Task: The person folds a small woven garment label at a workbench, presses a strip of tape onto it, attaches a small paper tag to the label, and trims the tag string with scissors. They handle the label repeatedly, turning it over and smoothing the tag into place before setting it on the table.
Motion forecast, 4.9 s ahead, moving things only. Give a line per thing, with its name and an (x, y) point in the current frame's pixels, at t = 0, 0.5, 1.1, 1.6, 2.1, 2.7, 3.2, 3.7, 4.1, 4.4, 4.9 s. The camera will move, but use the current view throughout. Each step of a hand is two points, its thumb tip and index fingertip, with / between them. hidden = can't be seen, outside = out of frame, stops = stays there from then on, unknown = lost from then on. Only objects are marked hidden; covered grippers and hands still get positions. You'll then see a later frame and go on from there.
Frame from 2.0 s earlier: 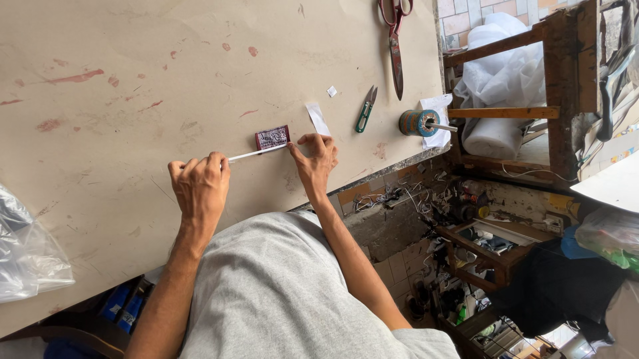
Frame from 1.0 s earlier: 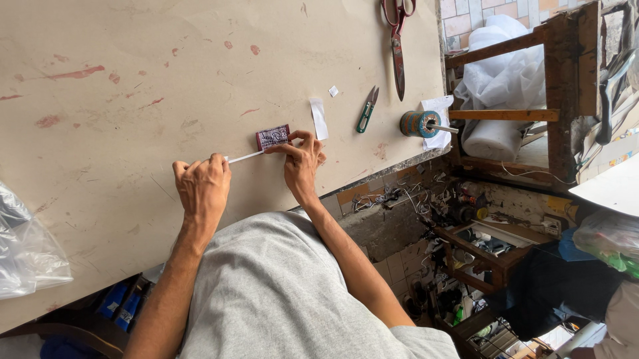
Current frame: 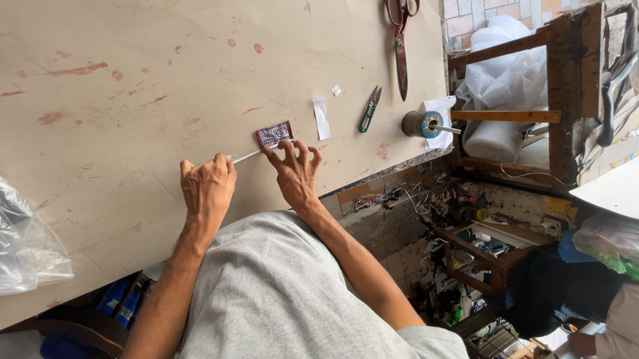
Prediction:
maroon and white woven label: (275, 135) (232, 93) (227, 63) (230, 70) (230, 70) (230, 70) (241, 78) (204, 105) (199, 98) (172, 90) (170, 89)
thin roll of tape: hidden hidden (180, 153) (163, 154) (156, 170) (183, 171) (249, 14) stops
left hand: (231, 163)/(224, 169) (218, 152)/(212, 150) (205, 144)/(200, 142) (188, 158)/(177, 128) (167, 161)/(161, 146) (181, 145)/(175, 140) (232, 109)/(240, 93) (190, 104)/(187, 100) (208, 122)/(202, 99) (192, 114)/(178, 91) (203, 129)/(198, 110)
right hand: (289, 163)/(263, 146) (256, 143)/(232, 110) (271, 98)/(252, 78) (204, 148)/(188, 123) (241, 159)/(203, 129) (204, 162)/(190, 145) (310, 65)/(318, 42) (361, 26)/outside (376, 3)/outside (283, 74)/(288, 68) (212, 111)/(225, 102)

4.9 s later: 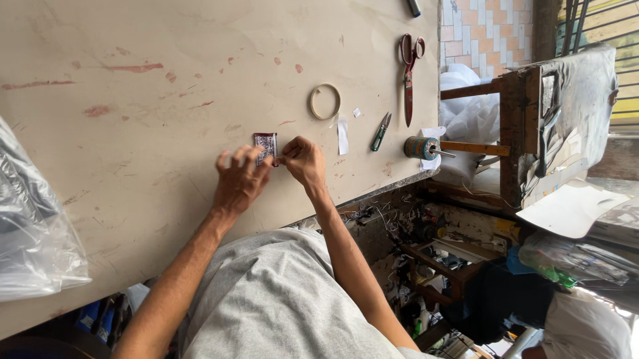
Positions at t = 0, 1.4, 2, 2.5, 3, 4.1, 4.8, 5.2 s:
maroon and white woven label: (265, 148) (263, 146) (262, 146) (258, 158) (255, 154) (283, 163) (341, 176) (341, 179)
left hand: (269, 173)/(270, 159) (271, 181)/(266, 170) (264, 178)/(263, 167) (251, 191)/(256, 172) (241, 181)/(234, 178) (259, 165)/(248, 159) (310, 192)/(287, 176) (316, 199)/(290, 187)
right hand: (277, 159)/(287, 152) (267, 136)/(282, 107) (266, 123)/(268, 100) (262, 180)/(263, 156) (257, 176)/(254, 169) (290, 174)/(294, 161) (319, 193)/(330, 187) (324, 200)/(330, 190)

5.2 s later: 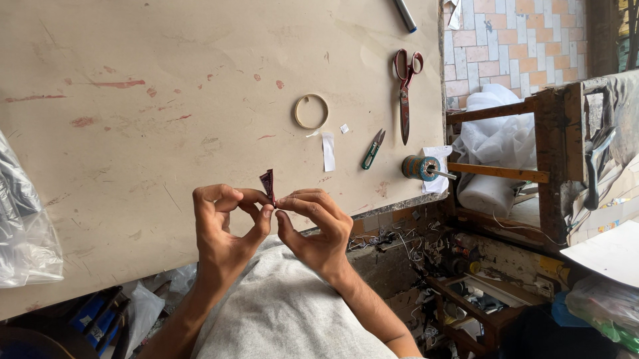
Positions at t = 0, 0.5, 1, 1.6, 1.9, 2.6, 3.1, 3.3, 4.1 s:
maroon and white woven label: (269, 184) (267, 185) (265, 184) (262, 182) (262, 181) (264, 183) (260, 184) (259, 184) (257, 192)
left hand: (271, 210)/(237, 194) (276, 218)/(244, 204) (278, 219)/(246, 211) (277, 219)/(244, 210) (275, 219)/(243, 208) (274, 224)/(246, 219) (273, 226)/(248, 224) (272, 227)/(247, 224) (277, 232)/(246, 238)
right hand: (280, 212)/(282, 200) (284, 214)/(287, 205) (285, 213)/(286, 206) (285, 212)/(285, 206) (284, 211)/(285, 205) (284, 223)/(286, 210) (285, 220)/(285, 210) (286, 219)/(285, 210) (289, 220)/(288, 215)

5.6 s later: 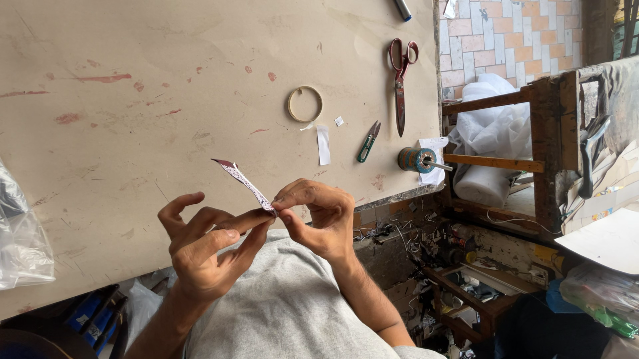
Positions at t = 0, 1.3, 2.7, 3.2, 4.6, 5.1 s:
maroon and white woven label: (246, 183) (259, 173) (251, 179) (250, 180) (247, 186) (252, 183)
green thread snips: (368, 144) (336, 170) (299, 210) (299, 210) (300, 213) (304, 218)
left hand: (269, 224)/(239, 232) (265, 203)/(225, 194) (262, 207)/(220, 199) (262, 207)/(217, 199) stops
right hand: (280, 214)/(279, 205) (333, 180)/(326, 159) (278, 221)/(280, 185) (277, 221)/(279, 184) (278, 217)/(286, 182) (282, 217)/(288, 189)

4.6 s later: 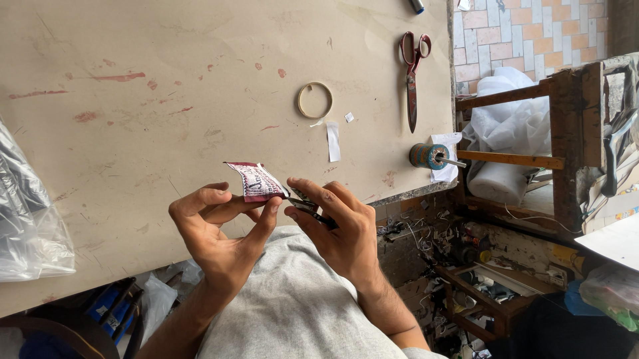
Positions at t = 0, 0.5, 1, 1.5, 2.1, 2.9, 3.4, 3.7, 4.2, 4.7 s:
maroon and white woven label: (258, 182) (262, 178) (263, 173) (277, 170) (250, 176) (269, 167) (271, 169) (271, 167) (270, 167) (262, 167)
green thread snips: (310, 207) (313, 212) (322, 211) (315, 205) (293, 222) (324, 206) (326, 203) (326, 200) (327, 194) (311, 209)
left hand: (273, 206)/(224, 195) (274, 205)/(225, 196) (280, 206)/(242, 206) (280, 199)/(249, 199) (278, 210)/(254, 202) (280, 209)/(229, 194) (281, 211)/(242, 201) (279, 209)/(239, 201) (280, 209)/(229, 188) (269, 204)/(213, 186)
right hand: (288, 213)/(296, 177) (292, 213)/(298, 184) (299, 208)/(297, 193) (296, 205)/(295, 193) (287, 221)/(280, 182) (291, 205)/(294, 192) (293, 201)/(298, 195) (294, 198)/(296, 195) (295, 195)/(295, 193) (289, 216)/(293, 174)

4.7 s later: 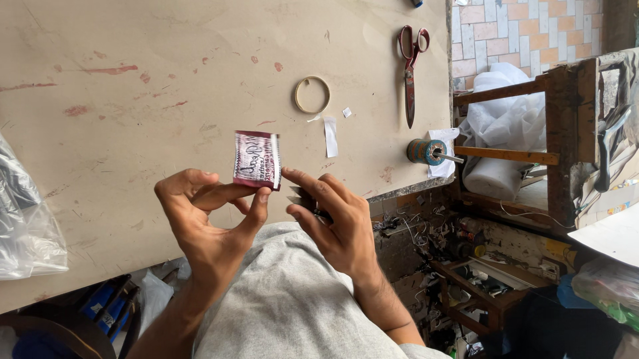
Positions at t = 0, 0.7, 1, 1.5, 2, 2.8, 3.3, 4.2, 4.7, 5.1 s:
maroon and white woven label: (258, 160) (256, 165) (261, 165) (258, 166) (250, 167) (255, 168) (260, 168) (282, 163) (270, 175) (268, 184)
green thread snips: (309, 202) (304, 197) (304, 198) (304, 198) (302, 198) (325, 202) (325, 192) (318, 190) (315, 207) (332, 206)
left hand: (266, 198)/(208, 179) (271, 199)/(216, 180) (271, 198)/(216, 180) (271, 198)/(216, 181) (274, 201)/(225, 196) (275, 195)/(232, 193) (277, 199)/(237, 186) (271, 200)/(235, 165) (270, 196)/(236, 145) (258, 190)/(270, 193)
right hand: (286, 210)/(290, 167) (282, 207)/(287, 166) (284, 208)/(289, 166) (283, 207)/(287, 166) (283, 204)/(281, 167) (288, 195)/(289, 178) (292, 187)/(292, 179) (279, 198)/(288, 187) (273, 208)/(283, 191) (290, 189)/(300, 188)

